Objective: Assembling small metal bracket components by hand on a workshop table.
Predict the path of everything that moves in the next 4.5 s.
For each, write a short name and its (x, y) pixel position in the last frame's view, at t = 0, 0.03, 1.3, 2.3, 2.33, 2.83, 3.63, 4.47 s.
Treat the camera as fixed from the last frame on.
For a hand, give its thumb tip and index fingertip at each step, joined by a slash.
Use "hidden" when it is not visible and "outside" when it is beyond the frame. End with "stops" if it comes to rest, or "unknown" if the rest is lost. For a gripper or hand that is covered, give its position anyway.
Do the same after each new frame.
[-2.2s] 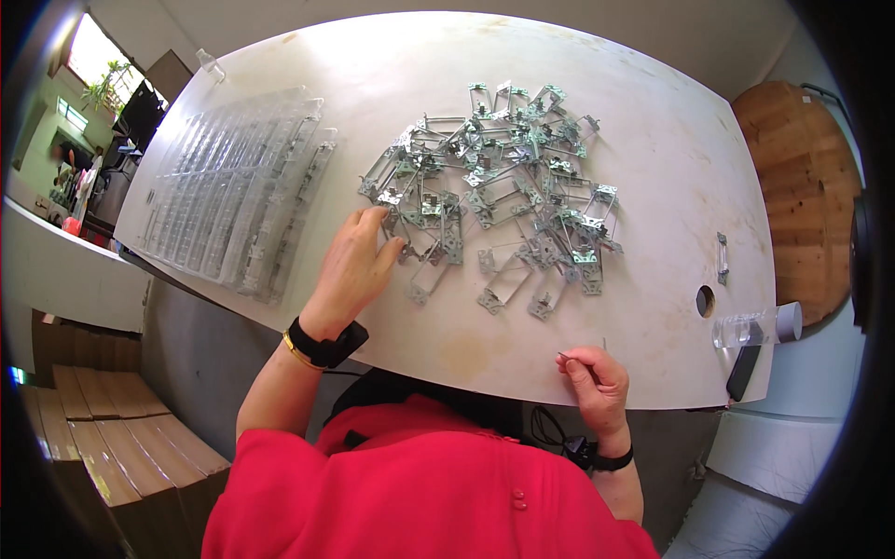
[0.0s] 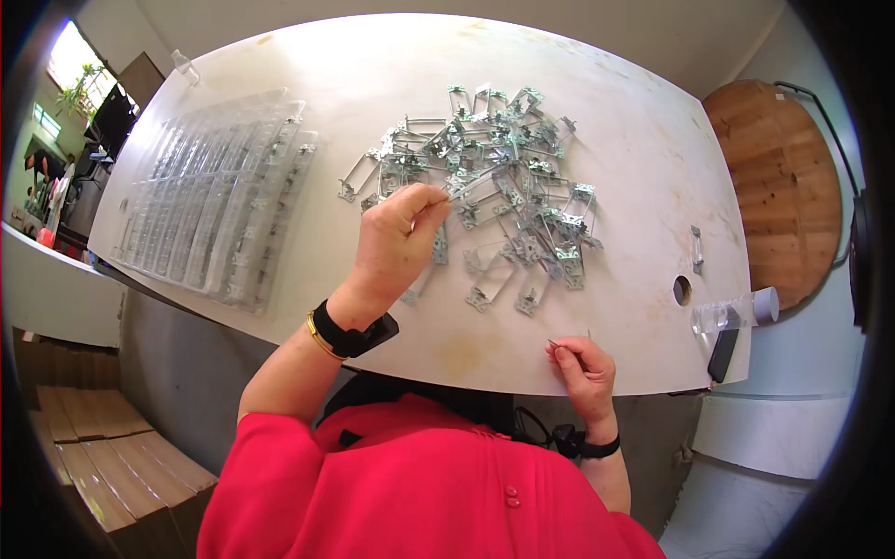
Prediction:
rectangular metal bracket: (475, 182) (476, 184) (443, 316) (444, 352) (441, 352) (440, 330) stops
thin metal pin: (554, 344) (554, 344) (556, 343) (567, 319) (566, 319) (507, 339) (484, 320) (483, 320)
left hand: (444, 210)/(442, 206) (447, 211)/(444, 209) (413, 333)/(415, 308) (419, 377)/(427, 359) (419, 375)/(425, 359) (415, 331)/(416, 317) stops
right hand: (558, 352)/(554, 345) (558, 352)/(554, 345) (560, 349)/(556, 344) (568, 335)/(566, 324) (568, 335)/(565, 325) (516, 353)/(516, 346) (495, 334)/(492, 331) (492, 332)/(492, 330)

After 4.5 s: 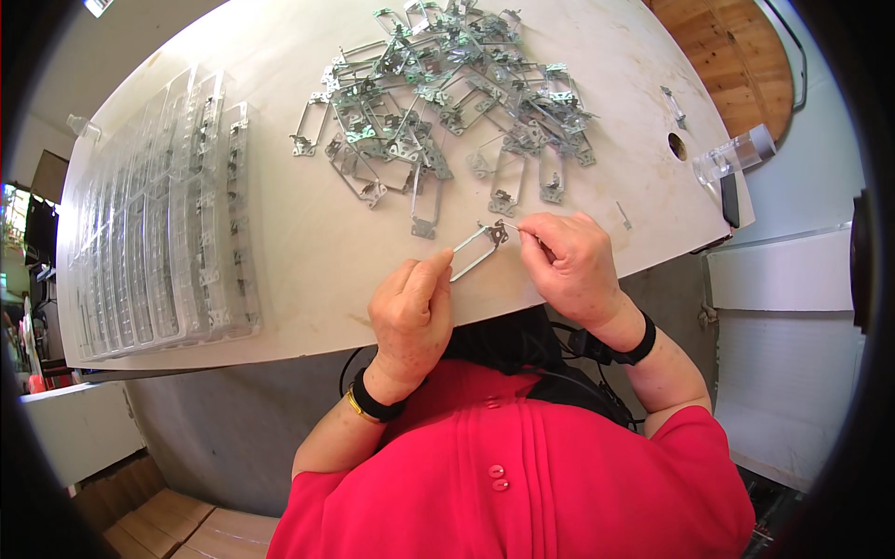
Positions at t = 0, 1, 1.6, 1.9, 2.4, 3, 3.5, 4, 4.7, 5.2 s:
rectangular metal bracket: (470, 253) (470, 258) (470, 259) (463, 261) (461, 258) (459, 260) (458, 260) (458, 262) (453, 266) (469, 248)
left hand: (442, 272)/(448, 255) (446, 276)/(450, 262) (447, 279)/(453, 267) (436, 277)/(440, 267) (432, 275)/(438, 266) (429, 276)/(436, 261) (429, 277)/(436, 262) (430, 276)/(437, 263) (426, 283)/(431, 270) (436, 264)/(441, 250)
right hand: (529, 237)/(529, 235) (508, 236)/(514, 237) (506, 240)/(512, 240) (496, 245)/(501, 240) (494, 247)/(499, 240) (491, 244)/(497, 239) (491, 245)/(495, 240) (493, 248)/(500, 244) (492, 250)/(496, 244) (524, 232)/(527, 229)

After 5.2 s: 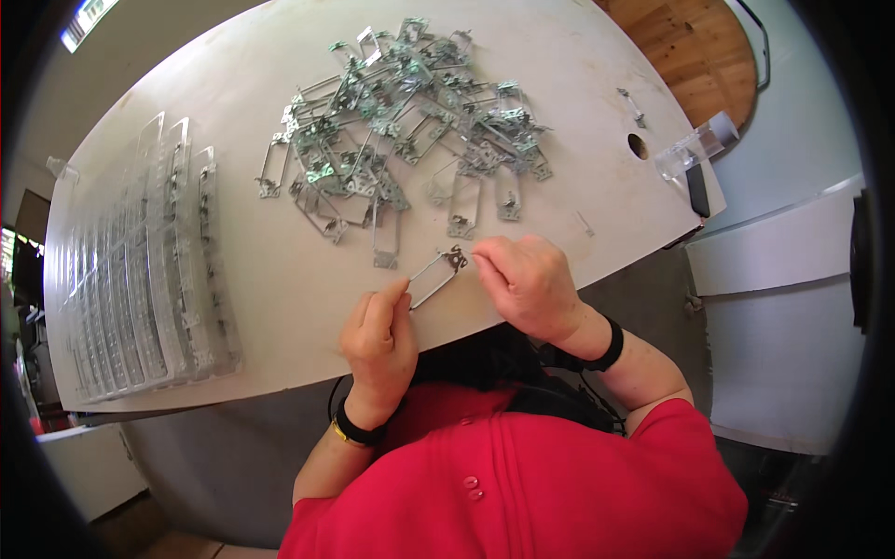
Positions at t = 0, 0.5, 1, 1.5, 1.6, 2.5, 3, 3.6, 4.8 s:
right hand: (481, 260)/(483, 257) (474, 271)/(470, 267) (477, 274)/(470, 263) (479, 275)/(468, 263) (475, 275)/(465, 263) (469, 273)/(470, 273) (471, 272)/(468, 267) (475, 276)/(480, 277) (471, 272)/(473, 274)

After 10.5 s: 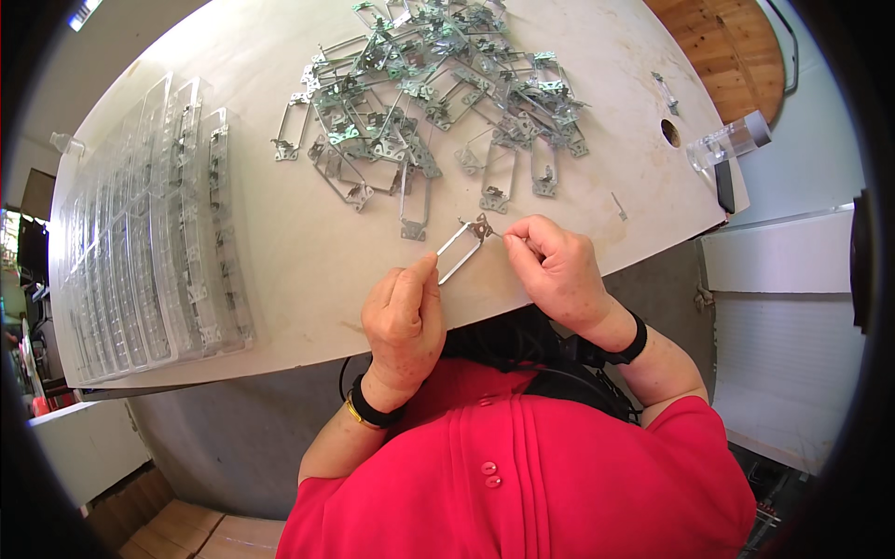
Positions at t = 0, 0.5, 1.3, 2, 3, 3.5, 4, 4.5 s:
rectangular metal bracket: (456, 252) (456, 252) (456, 251) (456, 250) (490, 236) (446, 238) (444, 261) (449, 257)
thin metal pin: (499, 235) (500, 236) (500, 233) (532, 225) (542, 221) (543, 217) (502, 231) (489, 248)
left hand: (427, 270)/(432, 256) (429, 270)/(431, 257) (429, 270)/(432, 257) (432, 271)/(427, 250) (475, 227)/(475, 219) (417, 278)/(407, 270) (410, 282)/(405, 265) (419, 281)/(419, 264)
right hand: (513, 241)/(514, 242) (512, 241)/(514, 243) (512, 239)/(515, 238) (545, 231)/(545, 232) (556, 227)/(553, 226) (556, 224)/(553, 225) (517, 239)/(519, 236) (501, 253)/(498, 244)

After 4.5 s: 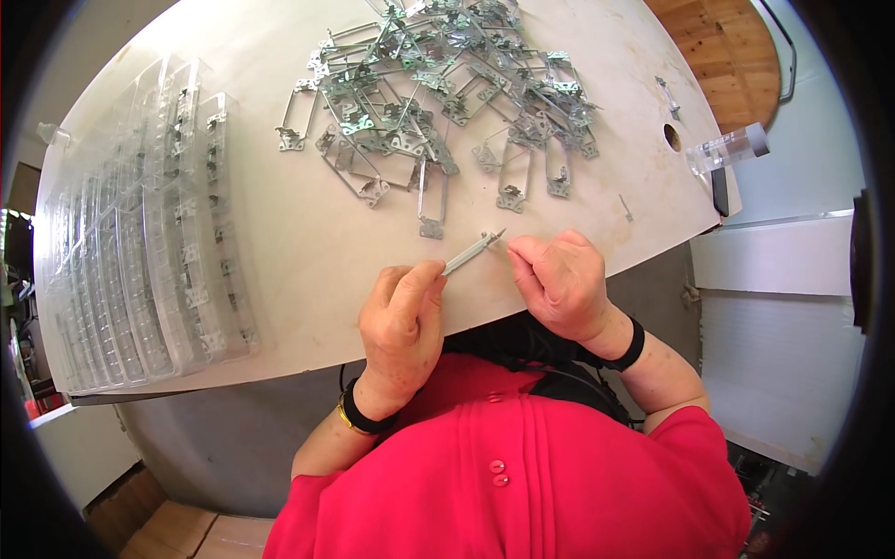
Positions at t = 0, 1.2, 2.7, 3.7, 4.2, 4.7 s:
thin metal pin: (505, 247) (503, 238) (516, 246) (512, 239) (511, 243) (517, 232)

